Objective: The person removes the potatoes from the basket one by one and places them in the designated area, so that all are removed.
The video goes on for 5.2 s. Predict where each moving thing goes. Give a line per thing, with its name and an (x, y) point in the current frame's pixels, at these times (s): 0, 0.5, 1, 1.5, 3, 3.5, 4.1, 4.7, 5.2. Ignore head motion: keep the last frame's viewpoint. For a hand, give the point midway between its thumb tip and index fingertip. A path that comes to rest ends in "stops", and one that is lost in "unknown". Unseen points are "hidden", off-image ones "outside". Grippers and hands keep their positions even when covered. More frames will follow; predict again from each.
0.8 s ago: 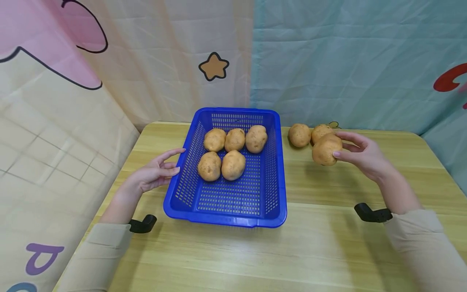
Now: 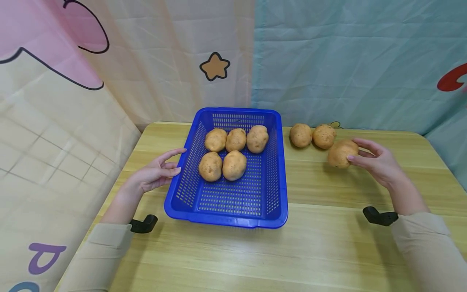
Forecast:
oblong potato: (342, 154) (346, 153) (348, 147) (350, 144) (349, 136) stops
right hand: (351, 149) (355, 148) (356, 142) (359, 140) (357, 134) (360, 134) (365, 127) (351, 121) (323, 119)

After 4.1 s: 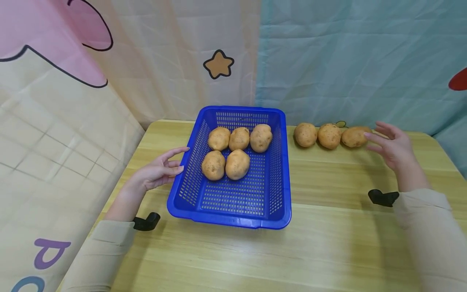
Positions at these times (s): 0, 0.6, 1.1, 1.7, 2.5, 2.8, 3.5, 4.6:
right hand: (372, 127) (358, 120) (328, 118) (289, 117) (249, 121) (240, 127) (242, 144) (235, 155)

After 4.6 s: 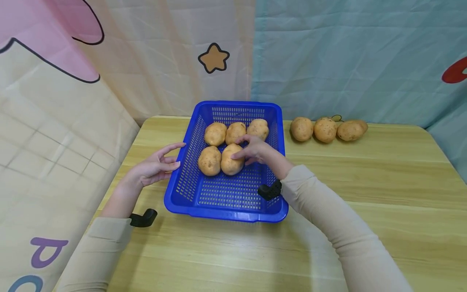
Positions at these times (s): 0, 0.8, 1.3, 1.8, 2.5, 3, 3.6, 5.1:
large pale potato: (232, 160) (233, 160) (232, 161) (227, 160) (225, 159) (233, 151) (246, 150) (284, 146)
right hand: (232, 151) (229, 151) (230, 152) (225, 151) (223, 147) (232, 140) (246, 138) (287, 134)

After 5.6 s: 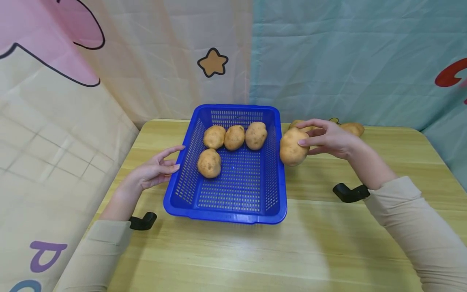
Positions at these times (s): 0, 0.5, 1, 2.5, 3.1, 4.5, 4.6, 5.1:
large pale potato: (294, 147) (304, 150) (306, 155) (303, 155) stops
right hand: (297, 135) (306, 140) (309, 145) (307, 145) (308, 144) (298, 118) (294, 116) (271, 109)

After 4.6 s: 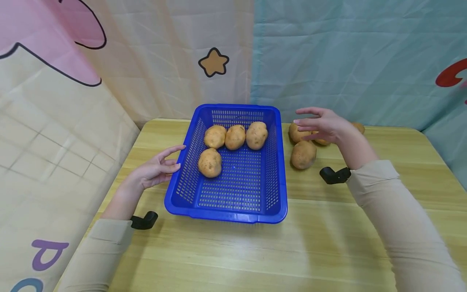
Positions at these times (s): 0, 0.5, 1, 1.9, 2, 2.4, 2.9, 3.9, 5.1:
right hand: (295, 116) (272, 108) (258, 113) (255, 123) (255, 124) (253, 132) (250, 136) (250, 137) (245, 125)

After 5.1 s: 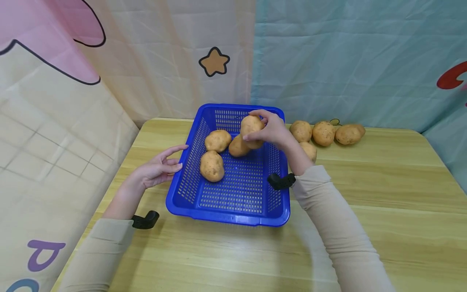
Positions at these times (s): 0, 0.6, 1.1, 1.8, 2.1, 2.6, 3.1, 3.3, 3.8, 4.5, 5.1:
dark-spotted potato: (252, 132) (256, 130) (266, 132) (285, 135) (297, 137) (312, 139) (327, 145) (332, 147) (337, 153) (334, 158) (330, 159)
right hand: (245, 126) (251, 122) (261, 123) (281, 126) (293, 127) (310, 130) (326, 135) (331, 137) (335, 144) (333, 149) (329, 149)

